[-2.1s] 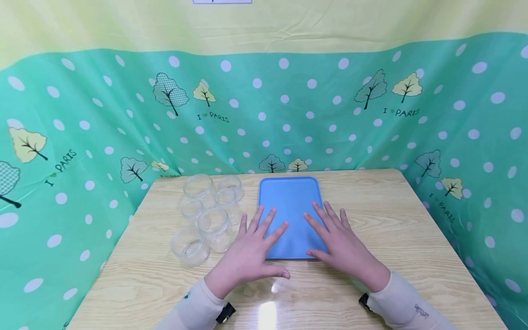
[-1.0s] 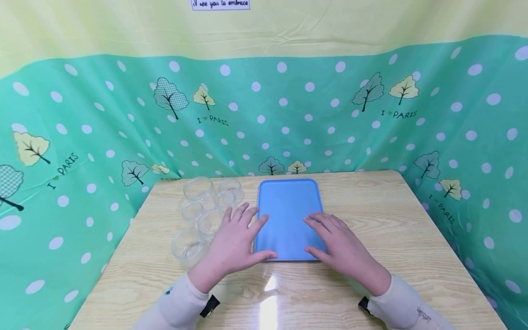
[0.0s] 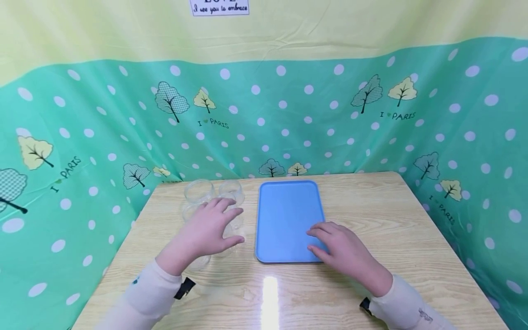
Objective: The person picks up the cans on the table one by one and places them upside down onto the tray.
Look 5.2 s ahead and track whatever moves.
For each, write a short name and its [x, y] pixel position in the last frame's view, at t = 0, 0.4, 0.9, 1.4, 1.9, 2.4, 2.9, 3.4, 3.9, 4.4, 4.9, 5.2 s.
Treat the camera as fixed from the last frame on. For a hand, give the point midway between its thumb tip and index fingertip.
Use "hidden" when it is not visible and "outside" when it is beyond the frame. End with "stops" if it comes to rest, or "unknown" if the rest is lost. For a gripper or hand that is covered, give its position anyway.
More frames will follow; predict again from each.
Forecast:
tall clear plastic can: [215, 230] [215, 230] [215, 230] [220, 235] [221, 234] [223, 235] [228, 230] [239, 222] [251, 223] [262, 220] [274, 224] [279, 227]
left hand: [239, 226] [227, 227] [222, 234] [222, 234] [222, 235] [223, 236] [226, 227] [229, 215] [234, 216] [236, 216] [245, 221] [248, 222]
right hand: [305, 243] [306, 244] [306, 244] [306, 244] [307, 243] [308, 242] [308, 240] [308, 236] [309, 230] [311, 227] [312, 231] [310, 234]

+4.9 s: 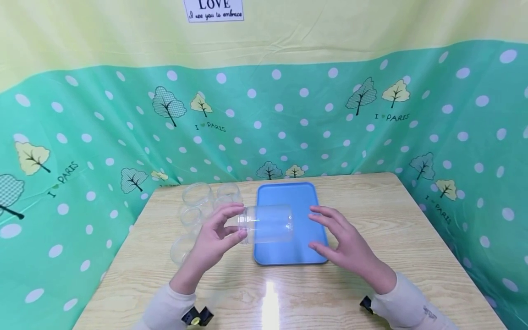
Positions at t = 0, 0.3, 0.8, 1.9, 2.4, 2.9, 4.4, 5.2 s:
tall clear plastic can: [266, 224] [271, 227] [275, 228] [282, 234] [282, 235] [280, 232] [293, 207] [305, 186]
left hand: [241, 222] [245, 224] [248, 227] [257, 234] [257, 234] [254, 233] [258, 232] [266, 246]
right hand: [308, 232] [306, 235] [307, 235] [306, 241] [303, 242] [301, 240] [308, 209] [307, 180]

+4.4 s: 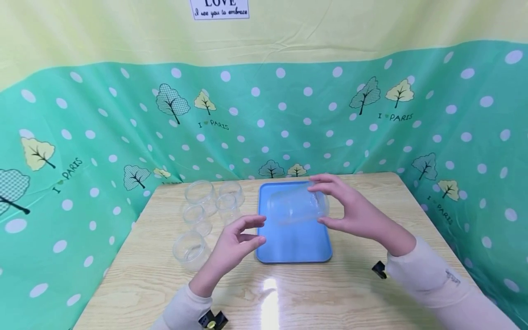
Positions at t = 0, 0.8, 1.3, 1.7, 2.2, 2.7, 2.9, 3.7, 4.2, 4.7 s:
tall clear plastic can: [297, 205] [308, 185] [302, 178] [300, 177] [301, 179] [302, 183] stops
left hand: [261, 230] [269, 244] [271, 248] [271, 250] [272, 252] [272, 253] [273, 253] [272, 253] [273, 257] [273, 258]
right hand: [312, 208] [311, 179] [303, 170] [301, 166] [300, 168] [298, 175] [299, 176] [298, 178] [294, 177] [294, 176]

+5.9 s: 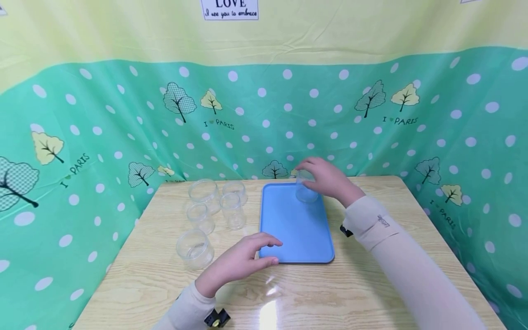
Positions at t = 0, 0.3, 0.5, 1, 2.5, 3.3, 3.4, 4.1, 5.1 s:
left hand: [278, 255] [278, 255] [277, 255] [277, 255] [277, 255] [276, 253] [276, 253] [264, 251] [230, 242]
right hand: [296, 177] [300, 180] [300, 182] [302, 195] [311, 227] stops

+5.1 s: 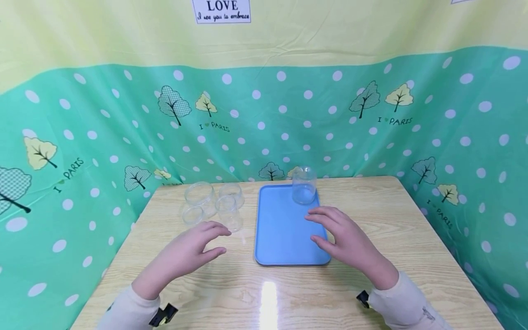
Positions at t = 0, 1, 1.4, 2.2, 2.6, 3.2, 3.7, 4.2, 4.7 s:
short wide clear plastic can: [191, 253] [191, 253] [191, 253] [193, 253] [194, 252] [193, 252] [196, 252] [208, 251] [214, 245]
left hand: [224, 244] [207, 251] [205, 255] [198, 253] [195, 254] [195, 253] [196, 251] [203, 250] [207, 243]

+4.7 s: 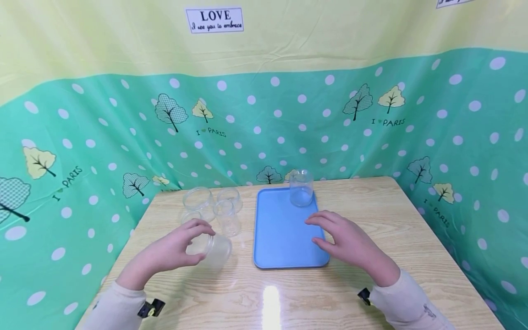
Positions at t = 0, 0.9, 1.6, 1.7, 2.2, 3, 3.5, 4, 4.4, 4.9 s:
short wide clear plastic can: [211, 248] [228, 233] [240, 229] [240, 229] [248, 230] [255, 230] [266, 234] [272, 239] [275, 242] [275, 242]
left hand: [205, 247] [216, 233] [224, 229] [225, 229] [230, 231] [235, 230] [247, 237] [253, 242] [256, 245] [257, 246]
right hand: [307, 234] [307, 233] [308, 228] [308, 228] [305, 229] [300, 233] [297, 235] [295, 239] [292, 243] [290, 247]

